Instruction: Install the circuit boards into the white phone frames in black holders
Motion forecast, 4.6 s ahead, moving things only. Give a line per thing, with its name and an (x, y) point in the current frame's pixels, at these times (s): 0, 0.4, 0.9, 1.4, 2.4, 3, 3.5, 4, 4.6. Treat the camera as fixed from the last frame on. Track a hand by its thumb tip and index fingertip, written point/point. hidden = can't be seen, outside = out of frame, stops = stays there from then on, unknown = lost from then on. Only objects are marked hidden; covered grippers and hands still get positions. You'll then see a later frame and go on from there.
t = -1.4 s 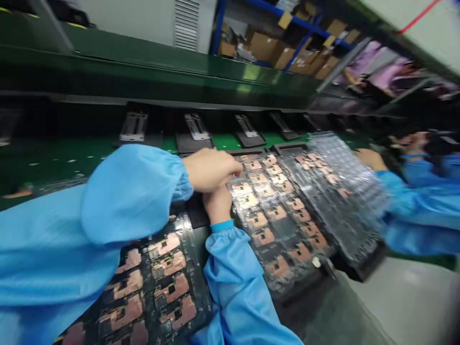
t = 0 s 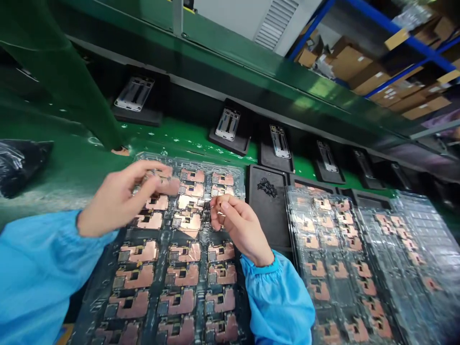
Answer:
copper-covered circuit board: (162, 184) (186, 221) (181, 232) (175, 242) (172, 243) (180, 215) (181, 215) (178, 218) (177, 217)
left hand: (163, 180)/(167, 170) (182, 214)/(189, 199) (180, 212)/(189, 201) (183, 216)/(193, 206) (184, 214)/(192, 220) (183, 217)/(191, 200) stops
right hand: (220, 201)/(217, 209) (201, 211)/(203, 219) (199, 224)/(197, 232) (186, 238)/(187, 240) (193, 239)/(195, 245) (188, 228)/(191, 236) (184, 230)/(189, 237) stops

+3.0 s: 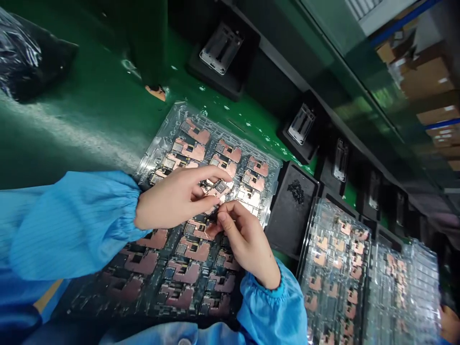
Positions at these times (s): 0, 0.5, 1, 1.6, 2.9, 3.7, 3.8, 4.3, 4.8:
black holder with white phone frame: (302, 124) (302, 124) (302, 124) (302, 124) (302, 124) (350, 146) (327, 153) (227, 229) (230, 230)
copper-covered circuit board: (213, 195) (215, 195) (211, 197) (211, 195) (418, 254) (414, 247) (422, 254) (328, 224) (247, 191)
left hand: (219, 199)/(230, 181) (219, 200)/(231, 181) (218, 200)/(229, 182) (220, 202)/(229, 184) (364, 188)/(340, 187) (315, 166)/(315, 159) (279, 182)/(274, 177) (217, 239)/(225, 218) (208, 241)/(240, 244)
right hand: (220, 211)/(218, 219) (214, 212)/(215, 219) (218, 210)/(217, 221) (216, 210)/(218, 221) (427, 266)/(408, 243) (437, 269)/(412, 243) (445, 274)/(426, 247) (344, 235)/(333, 216) (243, 200)/(240, 189)

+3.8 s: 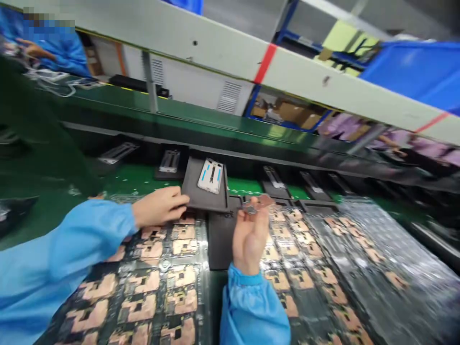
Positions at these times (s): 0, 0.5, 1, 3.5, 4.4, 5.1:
black holder with white phone frame: (208, 179) (148, 261) (143, 255) (224, 174) stops
copper-covered circuit board: (257, 204) (196, 215) (164, 225) hidden hidden hidden
copper-covered circuit board: hidden hidden hidden hidden (122, 214) (141, 261)
left hand: (183, 209)/(183, 207) (138, 271)/(147, 252) (135, 280)/(159, 266) unknown
right hand: (263, 207)/(261, 199) (199, 216)/(201, 210) (162, 233)/(158, 227) (222, 219)/(224, 221) (195, 228)/(193, 226) (152, 256)/(156, 246)

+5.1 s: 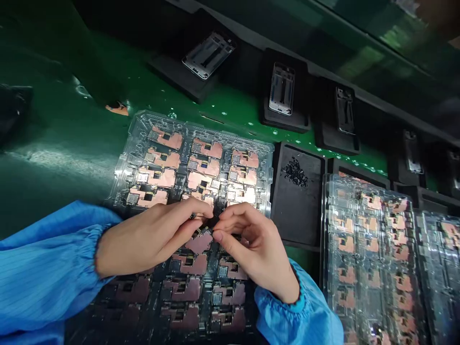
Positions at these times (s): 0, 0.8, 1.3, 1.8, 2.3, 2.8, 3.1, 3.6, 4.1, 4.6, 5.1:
black holder with white phone frame: (282, 90) (282, 90) (282, 90) (282, 90) (282, 90) (282, 90) (282, 90) (336, 110) (281, 162) (226, 242) (226, 241)
copper-covered circuit board: (200, 237) (197, 231) (198, 236) (192, 251) (192, 249) (198, 244) (375, 224) (422, 229) outside (327, 223) (286, 201)
left hand: (197, 220)/(211, 215) (195, 211)/(211, 205) (194, 225)/(215, 214) (196, 224)/(217, 213) (197, 222)/(218, 209) unknown
right hand: (215, 233)/(220, 220) (215, 225)/(228, 228) (208, 232)/(215, 229) (208, 242)/(221, 236) (210, 240)/(218, 237) (217, 240)/(227, 224) (383, 231)/(380, 220) (453, 248)/(406, 220) outside (328, 238)/(332, 211) (284, 212)/(287, 192)

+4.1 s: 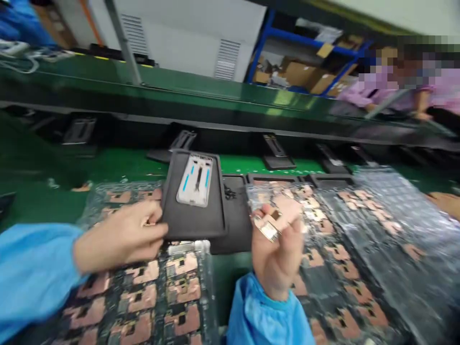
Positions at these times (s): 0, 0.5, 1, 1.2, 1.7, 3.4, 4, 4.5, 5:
black holder with white phone frame: (195, 186) (163, 261) (163, 259) (154, 258) (153, 251) hidden (246, 147) stops
copper-covered circuit board: (277, 216) (200, 210) (185, 207) (172, 210) (170, 219) hidden hidden hidden hidden
black holder with white phone frame: (180, 141) (180, 141) (180, 141) (180, 141) (180, 141) (180, 141) (180, 141) (204, 150) (176, 168)
left hand: (163, 232)/(164, 234) (161, 245)/(168, 224) (169, 250)/(178, 223) (155, 265)/(171, 248) (143, 282)/(167, 271) unknown
right hand: (280, 220)/(278, 203) (197, 218)/(205, 203) (185, 215)/(184, 202) (176, 220)/(171, 206) (168, 231)/(162, 222) (224, 202)/(223, 203) (226, 196)/(223, 201) (223, 198)/(222, 200) (220, 198)/(222, 198)

